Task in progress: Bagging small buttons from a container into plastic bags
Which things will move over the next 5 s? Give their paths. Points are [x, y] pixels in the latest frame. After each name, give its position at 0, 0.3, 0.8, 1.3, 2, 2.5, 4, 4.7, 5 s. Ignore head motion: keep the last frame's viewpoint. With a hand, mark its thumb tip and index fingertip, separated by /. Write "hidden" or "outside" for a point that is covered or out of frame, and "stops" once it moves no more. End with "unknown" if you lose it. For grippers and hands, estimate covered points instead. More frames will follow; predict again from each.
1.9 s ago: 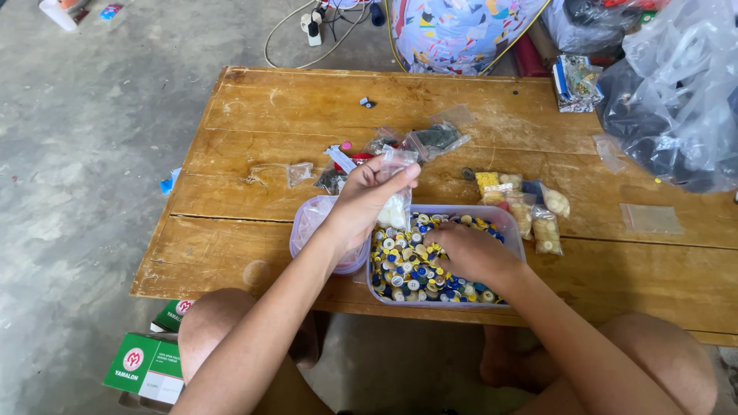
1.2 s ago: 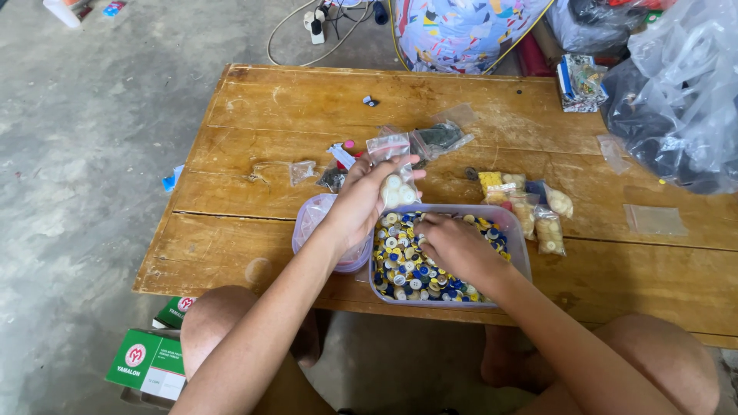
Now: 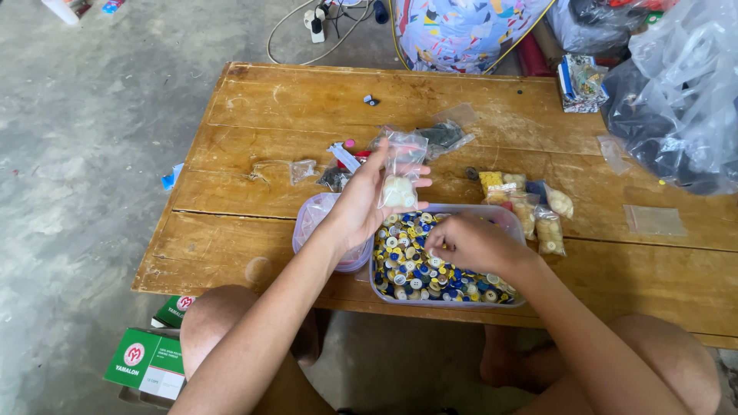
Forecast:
small clear zip bag of white buttons: [399, 174] [401, 172] [400, 175] [403, 175] [409, 188] [410, 176] [391, 169] stops
left hand: [386, 140]/[417, 152] [381, 137]/[418, 150] [388, 144]/[419, 153] [401, 148]/[420, 147] [423, 169]/[424, 151] [425, 186]/[415, 157] [388, 147]/[408, 139] [380, 146]/[413, 153] [381, 143]/[413, 154]
right hand: [434, 251]/[430, 254] [441, 266]/[438, 260] [442, 266]/[443, 261] [413, 269]/[411, 269] [416, 273]/[412, 264] [430, 238]/[423, 227] [472, 246]/[484, 240] [469, 250]/[483, 241] [457, 270]/[467, 256]

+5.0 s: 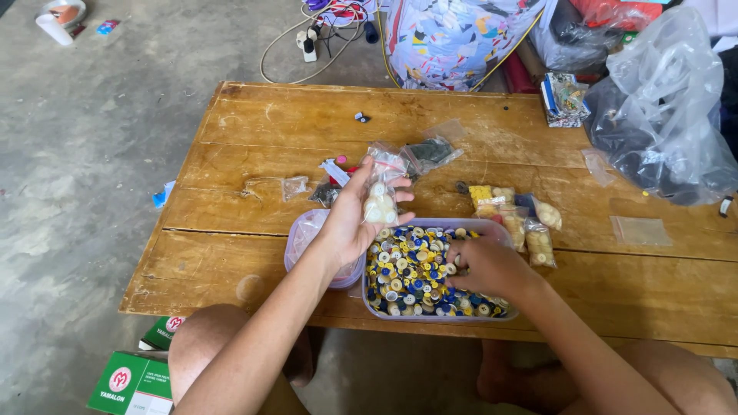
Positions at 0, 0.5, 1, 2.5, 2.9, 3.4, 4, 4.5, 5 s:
small white button: hidden hidden hidden hidden hidden hidden hidden [396, 237] [425, 213]
left hand: [371, 160]/[403, 170] [406, 189]/[409, 172] [394, 171]/[407, 173] [387, 163]/[404, 171] [387, 163]/[403, 169] [381, 158]/[406, 175] [387, 162]/[409, 177] [382, 159]/[409, 177] [414, 209]/[416, 181]
right hand: [450, 284]/[459, 270] [441, 298]/[440, 295] [425, 274]/[420, 263] [419, 261]/[414, 251] [408, 264]/[403, 261] [408, 255]/[406, 247] [396, 257]/[391, 253] [400, 240]/[398, 233] [423, 220]/[422, 204]

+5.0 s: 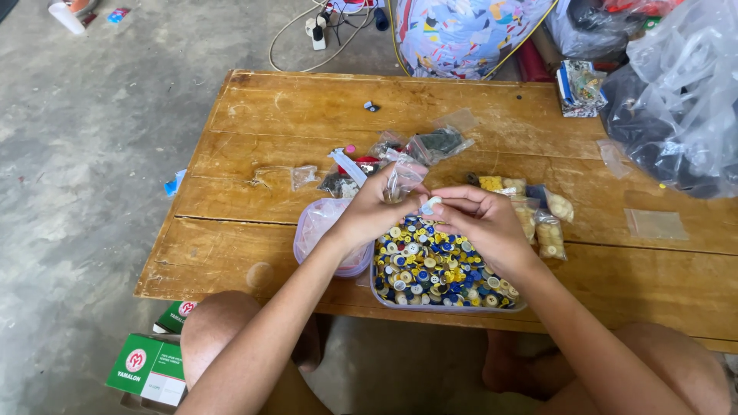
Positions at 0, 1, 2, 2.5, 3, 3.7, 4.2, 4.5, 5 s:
small clear zip bag of white buttons: [402, 184] [419, 211] [418, 213] [402, 182] [405, 178] [400, 177] [394, 174] [397, 177] [398, 227]
left hand: [423, 199]/[425, 171] [436, 182]/[446, 184] [443, 220]/[440, 205] [399, 158]/[420, 165] [412, 172]/[408, 150] [410, 159]/[417, 150] [399, 154]/[409, 153] [400, 152]/[414, 155] [400, 210]/[418, 208]
right hand: [432, 210]/[431, 194] [448, 199]/[444, 190] [454, 193]/[437, 187] [423, 253]/[441, 228] [417, 244]/[416, 226] [420, 247]/[409, 238] [416, 267]/[411, 247] [424, 260]/[416, 241] [453, 284]/[455, 261]

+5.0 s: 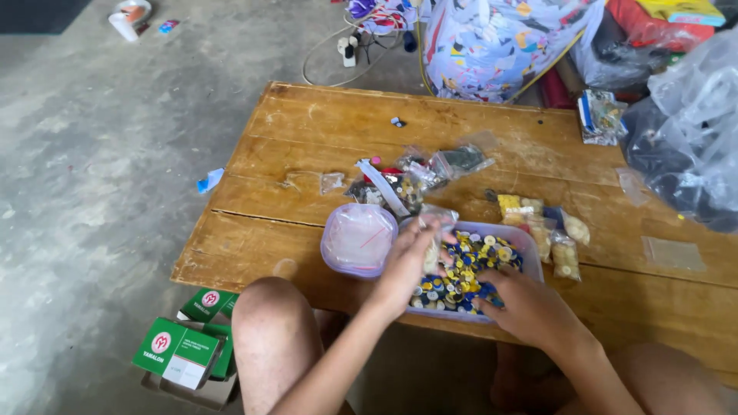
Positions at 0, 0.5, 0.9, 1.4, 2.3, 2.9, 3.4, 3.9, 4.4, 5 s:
small clear zip bag of white buttons: [432, 240] [460, 256] [467, 261] [455, 264] [461, 280] [455, 286] [450, 262] [458, 264] [434, 259] [425, 253]
small white button: hidden hidden hidden hidden [482, 289] [490, 296] [483, 286] [490, 268] hidden hidden
left hand: [436, 224]/[452, 224] [459, 253]/[474, 260] [461, 254]/[472, 249] [466, 265]/[470, 249] [475, 287]/[474, 268] [465, 297]/[469, 272] [463, 267]/[466, 257] [475, 280]/[462, 237] [426, 232]/[452, 230] [418, 230]/[432, 225]
right hand: [478, 302]/[481, 280] [488, 318]/[492, 292] [482, 302]/[477, 298] [495, 312]/[500, 299] [487, 297]/[489, 293] [491, 304]/[487, 296] [489, 290]/[482, 288] [498, 274]/[490, 268] [496, 273]/[493, 259] [467, 299]/[464, 286]

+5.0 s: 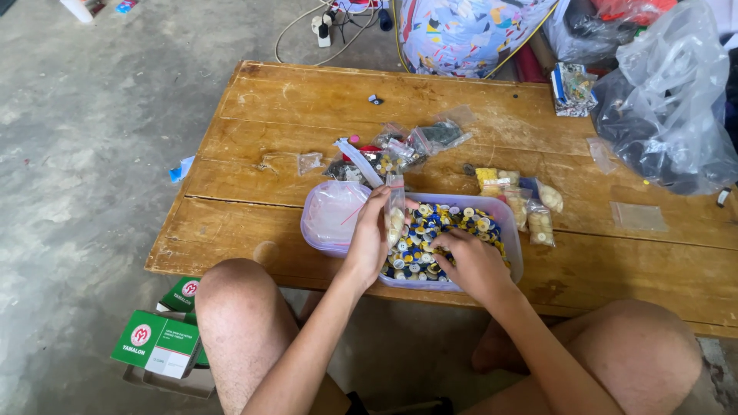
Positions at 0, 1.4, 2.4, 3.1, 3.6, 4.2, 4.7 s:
small clear zip bag of white buttons: [394, 214] [398, 217] [396, 215] [397, 215] [395, 215] [417, 223] [426, 239]
small white button: hidden hidden hidden hidden [416, 255] [446, 219] hidden
left hand: [386, 192]/[400, 188] [393, 193]/[405, 188] [380, 187]/[418, 190] [406, 207]/[410, 202] [399, 200]/[409, 200] [420, 207]/[430, 212] [427, 223]/[438, 213]
right hand: [437, 257]/[434, 245] [420, 262]/[413, 259] [449, 239]/[441, 228] [420, 272]/[414, 259] [423, 263]/[424, 258] [454, 223]/[452, 215] [457, 221]/[445, 219]

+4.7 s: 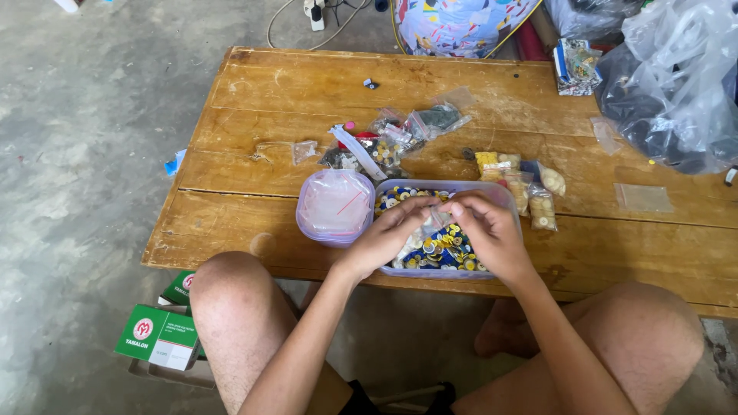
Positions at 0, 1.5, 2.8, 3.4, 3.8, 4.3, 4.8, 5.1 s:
small clear zip bag of white buttons: [423, 227] [390, 191] [388, 192] [390, 195] [392, 194] [398, 198] [422, 218] [422, 227]
small white button: hidden hidden hidden hidden hidden [442, 219] [457, 193] hidden
left hand: [424, 210]/[436, 200] [393, 179]/[412, 177] [382, 175]/[402, 172] [387, 177]/[407, 176] [383, 175]/[409, 183] [381, 174]/[419, 195] [425, 197]/[441, 211] [427, 201]/[442, 214]
right hand: [455, 207]/[443, 206] [446, 230]/[448, 211] [436, 240]/[432, 229] [452, 230]/[440, 216] [443, 239]/[443, 228] [445, 222]/[442, 218] [466, 202]/[462, 196] [459, 202]/[443, 201]

